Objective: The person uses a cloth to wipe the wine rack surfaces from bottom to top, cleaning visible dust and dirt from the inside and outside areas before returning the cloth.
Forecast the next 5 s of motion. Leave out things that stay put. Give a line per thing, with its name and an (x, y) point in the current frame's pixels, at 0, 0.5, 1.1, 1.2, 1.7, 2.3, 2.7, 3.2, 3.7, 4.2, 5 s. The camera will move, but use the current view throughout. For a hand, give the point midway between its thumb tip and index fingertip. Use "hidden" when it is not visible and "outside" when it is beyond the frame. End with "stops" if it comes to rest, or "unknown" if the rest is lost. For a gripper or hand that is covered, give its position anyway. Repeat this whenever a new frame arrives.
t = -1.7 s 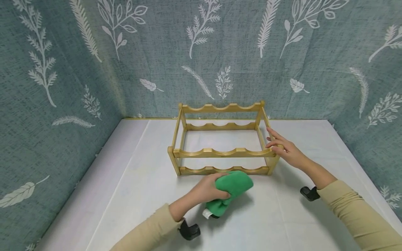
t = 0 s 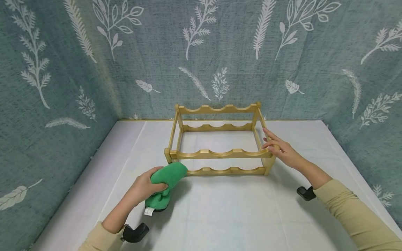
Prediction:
green cloth: (166, 183) (242, 176) (257, 170) (252, 170) (205, 173) (169, 171) (245, 174) (252, 171) (210, 172) (172, 172) (232, 112)
left hand: (165, 176) (238, 169) (250, 163) (246, 163) (199, 165) (167, 163) (240, 165) (246, 164) (204, 164) (168, 164) (227, 105)

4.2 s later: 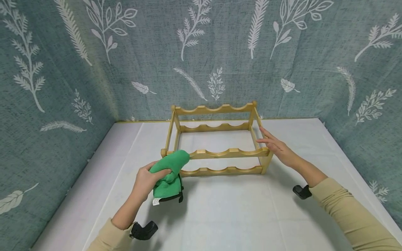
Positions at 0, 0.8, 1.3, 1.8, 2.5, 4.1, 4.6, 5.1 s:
green cloth: (169, 173) (227, 111) (238, 127) (240, 134) (215, 133) (235, 135) (203, 135) (206, 130)
left hand: (164, 165) (222, 105) (231, 124) (231, 129) (207, 127) (226, 129) (192, 131) unknown

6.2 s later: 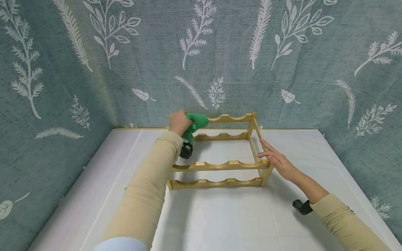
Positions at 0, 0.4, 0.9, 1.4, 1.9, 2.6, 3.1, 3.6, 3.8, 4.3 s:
green cloth: (195, 124) (190, 123) (191, 119) (193, 115) (145, 113) (125, 145) (132, 150) (138, 159) (142, 162) (145, 174)
wooden wine rack: (214, 150) (214, 150) (214, 150) (214, 150) (214, 150) (219, 156) (225, 168) (227, 169) (226, 169) (219, 160)
right hand: (255, 156) (256, 156) (256, 157) (255, 156) (257, 152) (267, 147) (277, 130) (239, 185) (240, 187) (243, 163)

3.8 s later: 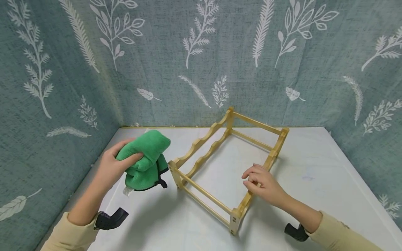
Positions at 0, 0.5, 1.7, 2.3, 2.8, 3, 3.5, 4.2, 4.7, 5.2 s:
green cloth: (146, 160) (149, 170) (240, 214) (245, 212) (207, 210) (196, 212) (238, 219) (205, 212) (204, 217) (261, 212)
wooden wine rack: (229, 167) (222, 158) (223, 151) stops
left hand: (137, 146) (142, 155) (235, 202) (240, 202) (202, 201) (190, 202) (232, 210) (200, 201) (202, 208) (255, 205)
right hand: (243, 184) (246, 161) (247, 173) (248, 174) (248, 175) (248, 175) (248, 175) (248, 175) (247, 175) (248, 168)

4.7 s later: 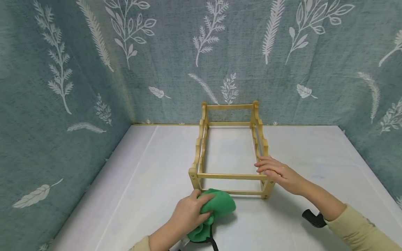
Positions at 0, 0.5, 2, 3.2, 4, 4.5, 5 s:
green cloth: (212, 211) (269, 209) (216, 198) (188, 203) (176, 145) (223, 104) (230, 129)
wooden wine rack: (231, 148) (231, 148) (231, 148) (231, 148) (231, 148) (232, 148) (227, 156)
left hand: (210, 202) (263, 201) (209, 189) (187, 195) (172, 133) (217, 93) (223, 120)
right hand: (256, 171) (256, 165) (254, 165) (253, 165) (254, 167) (254, 172) (247, 190)

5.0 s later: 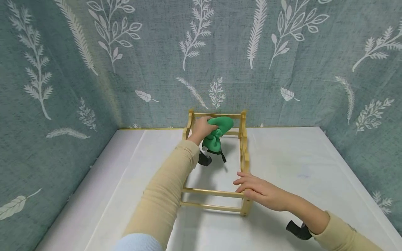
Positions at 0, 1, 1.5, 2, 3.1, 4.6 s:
green cloth: (217, 132) (211, 144) (203, 142) (218, 143) (215, 133) (210, 120)
wooden wine rack: (214, 159) (202, 167) (202, 163) (201, 163) stops
left hand: (211, 123) (198, 137) (194, 135) (208, 136) (205, 125) (200, 113)
right hand: (235, 192) (229, 203) (228, 199) stops

